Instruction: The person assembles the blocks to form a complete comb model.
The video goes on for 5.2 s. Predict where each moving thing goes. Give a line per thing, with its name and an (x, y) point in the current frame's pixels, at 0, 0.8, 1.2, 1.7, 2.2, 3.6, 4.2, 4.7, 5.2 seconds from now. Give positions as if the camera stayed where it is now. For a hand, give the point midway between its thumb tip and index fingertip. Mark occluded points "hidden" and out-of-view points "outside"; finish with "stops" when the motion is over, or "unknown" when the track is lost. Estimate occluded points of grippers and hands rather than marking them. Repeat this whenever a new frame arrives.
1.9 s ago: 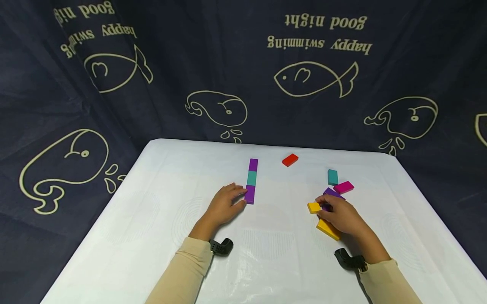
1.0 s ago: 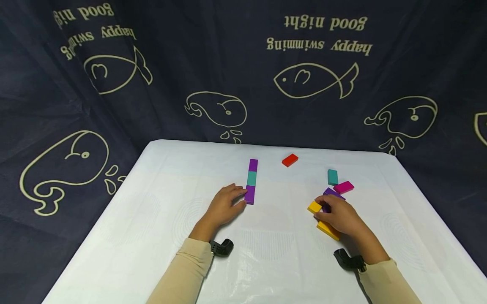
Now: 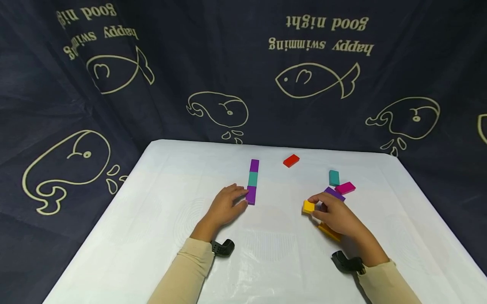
small square yellow block: (308, 207) (265, 207) (253, 212) (251, 212) (250, 209) stops
right hand: (311, 209) (268, 208) (256, 213) (255, 213) (254, 211) (258, 208) (258, 206) (291, 204) (333, 227)

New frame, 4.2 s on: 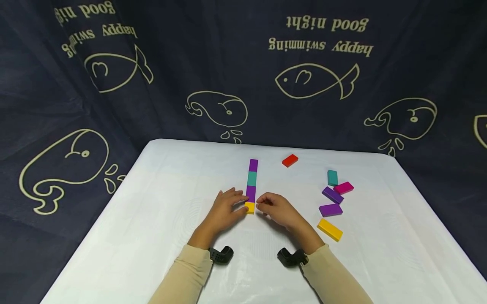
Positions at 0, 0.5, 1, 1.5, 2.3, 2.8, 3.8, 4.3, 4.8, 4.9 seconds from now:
long yellow block: (330, 230) (330, 230) (328, 231) (326, 232) (320, 232) (320, 232) (293, 213) (266, 211) (256, 218) (255, 218)
right hand: (257, 206) (290, 204) (331, 227) (329, 234) (323, 234) (323, 234) (297, 216) (269, 213) (258, 220) (258, 220)

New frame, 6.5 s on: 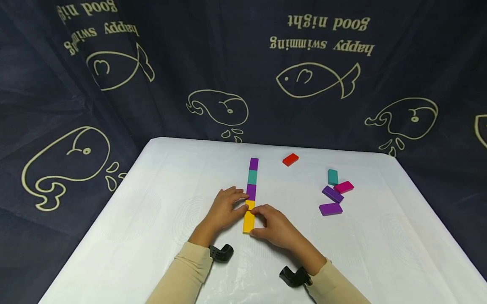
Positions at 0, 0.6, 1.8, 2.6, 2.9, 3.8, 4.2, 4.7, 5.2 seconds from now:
right hand: (251, 224) (250, 223) (251, 222) (251, 223) (258, 217) (338, 207) (337, 211) (331, 211) (329, 211)

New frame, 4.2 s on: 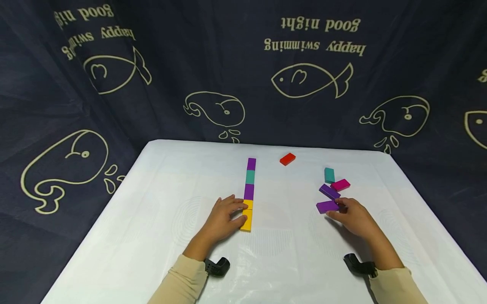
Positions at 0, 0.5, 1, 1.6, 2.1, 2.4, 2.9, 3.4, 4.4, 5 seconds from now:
light purple block: (327, 207) (322, 206) (321, 206) (320, 206) (320, 205) (320, 205) (321, 200) (321, 200) (320, 204) (308, 203)
right hand: (334, 209) (327, 208) (326, 209) (325, 209) (325, 208) (325, 208) (327, 207) (326, 203) (325, 207) (312, 205)

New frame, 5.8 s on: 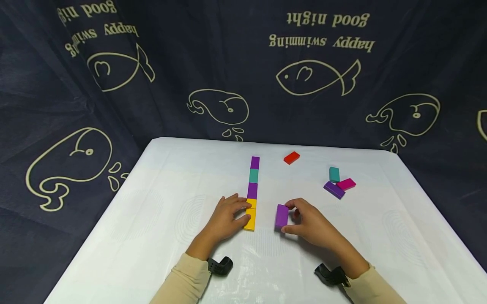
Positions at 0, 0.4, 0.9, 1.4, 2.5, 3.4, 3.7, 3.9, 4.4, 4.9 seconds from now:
light purple block: (282, 217) (268, 225) (257, 241) (254, 245) (247, 241) stops
right hand: (284, 220) (270, 228) (259, 243) (256, 247) (251, 244) (280, 198) (294, 173) (298, 167) (300, 156) (296, 156)

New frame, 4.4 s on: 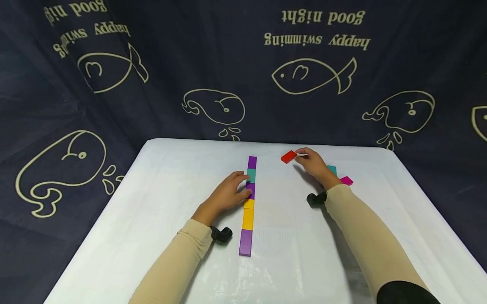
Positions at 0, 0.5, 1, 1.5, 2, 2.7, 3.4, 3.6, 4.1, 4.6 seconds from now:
red block: (288, 157) (288, 157) (289, 157) (288, 160) (287, 161) (274, 161) (265, 162) stops
right hand: (297, 155) (293, 155) (292, 157) (292, 159) (291, 160) (278, 160) (269, 163) stops

